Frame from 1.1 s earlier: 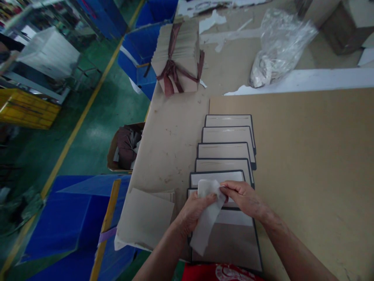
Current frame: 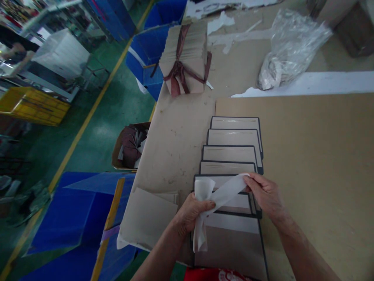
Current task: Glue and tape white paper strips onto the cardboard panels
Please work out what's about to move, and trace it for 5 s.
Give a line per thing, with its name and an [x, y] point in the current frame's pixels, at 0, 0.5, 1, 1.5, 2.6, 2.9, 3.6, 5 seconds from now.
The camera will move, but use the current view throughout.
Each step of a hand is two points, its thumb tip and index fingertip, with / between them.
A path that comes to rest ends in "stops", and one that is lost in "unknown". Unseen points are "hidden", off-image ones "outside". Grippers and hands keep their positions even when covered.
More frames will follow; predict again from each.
bunch of white paper strips: [202, 212] [195, 190] [198, 181] [199, 179] [199, 178] [199, 178] [191, 178] [199, 163]
white paper strip: [225, 193] [228, 175] [227, 172] [227, 168] stops
left hand: [216, 205]/[214, 198] [204, 176]/[199, 176] [207, 170]/[202, 168] [205, 167]/[200, 164] [205, 166]/[200, 163] [205, 166]/[200, 163] [198, 165]/[195, 166] [208, 150]/[206, 152]
right hand: [244, 178]/[238, 178] [248, 173]/[249, 174] [250, 171]/[254, 176] [248, 167]/[252, 172] [248, 166]/[254, 169] [248, 166]/[255, 168] [257, 169]/[258, 168] [249, 150]/[252, 155]

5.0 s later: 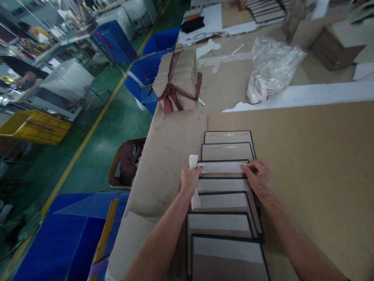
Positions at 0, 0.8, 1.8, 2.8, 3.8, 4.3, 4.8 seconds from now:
bunch of white paper strips: [194, 181] [194, 181] [194, 181] [179, 185] [200, 177] [193, 193] [199, 168]
white paper strip: [223, 167] [221, 163] [225, 162] [223, 187] stops
white paper strip: hidden hidden hidden hidden hidden [220, 168] [226, 155]
left hand: [202, 167]/[200, 169] [203, 167]/[199, 168] [204, 167]/[200, 168] [190, 168]/[186, 171] [207, 181]/[207, 189] [203, 173]/[199, 174] [209, 155]/[206, 157]
right hand: [243, 166]/[248, 170] [243, 164]/[247, 170] [243, 164]/[248, 168] [251, 162]/[252, 161] unknown

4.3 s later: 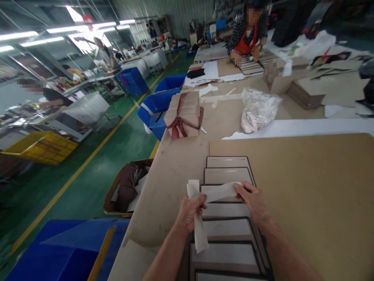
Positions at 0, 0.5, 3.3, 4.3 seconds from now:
bunch of white paper strips: [198, 216] [203, 191] hidden [208, 199]
white paper strip: [222, 191] [228, 179] [224, 172] [226, 173]
left hand: [207, 195]/[203, 196] [212, 178]/[209, 180] unknown
right hand: [234, 185]/[235, 192] [245, 177]/[248, 181] [245, 170]/[249, 167] [228, 169]/[227, 175]

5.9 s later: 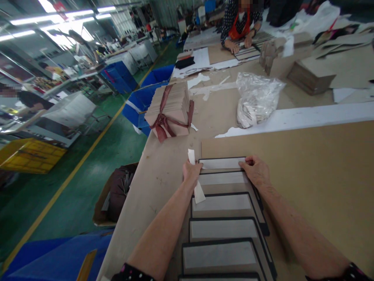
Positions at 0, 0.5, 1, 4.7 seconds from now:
black-edged cardboard panel: [219, 278] [219, 278] [219, 278] outside
right hand: [241, 162]/[245, 162] [240, 162]/[244, 160] [242, 162]/[245, 160] outside

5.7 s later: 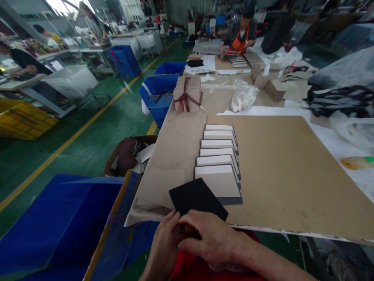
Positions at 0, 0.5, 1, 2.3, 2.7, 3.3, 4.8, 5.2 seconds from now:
black-edged cardboard panel: [198, 201] [199, 213] [217, 185] [237, 181] [242, 185] [268, 171] [268, 176] [272, 168]
black-edged cardboard panel: [219, 182] [219, 182] hidden [235, 180] [241, 177] hidden hidden hidden
black-edged cardboard panel: [214, 161] [214, 161] [214, 161] [214, 161] [214, 161] [214, 161] [214, 161] [220, 168]
left hand: [181, 212]/[182, 210] [189, 207]/[185, 202] [198, 183]/[195, 179] [216, 188]/[206, 178] [220, 197]/[209, 181] [203, 176]/[197, 167] [246, 181]/[240, 169] [203, 179]/[195, 172]
right hand: [181, 243]/[181, 229] [214, 194]/[214, 190] [234, 183]/[233, 183] [257, 186]/[251, 184] [262, 190]/[257, 187] [281, 171]/[281, 170] [283, 176]/[285, 174] [236, 179]/[237, 175]

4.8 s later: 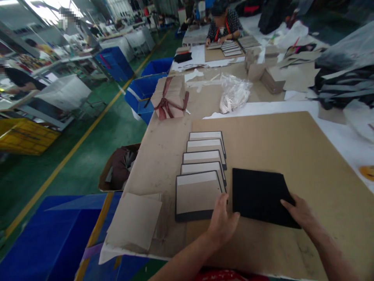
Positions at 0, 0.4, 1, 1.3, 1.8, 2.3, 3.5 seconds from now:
black-edged cardboard panel: [200, 195] [200, 196] [214, 193] [262, 194] stops
black-edged cardboard panel: [201, 169] [201, 169] [201, 169] [201, 169] [201, 169] [202, 184] [256, 205]
left hand: [232, 213]/[226, 194] [184, 205]/[177, 195] [182, 203]/[176, 196] [188, 199]/[183, 193] [186, 196]/[180, 190] [190, 193]/[181, 187] [228, 196]/[227, 190]
right hand: [282, 198]/[286, 192] [221, 208]/[224, 199] [236, 194]/[237, 191] [283, 201]/[283, 198] [271, 196]/[276, 191] [217, 191]/[221, 185] unknown

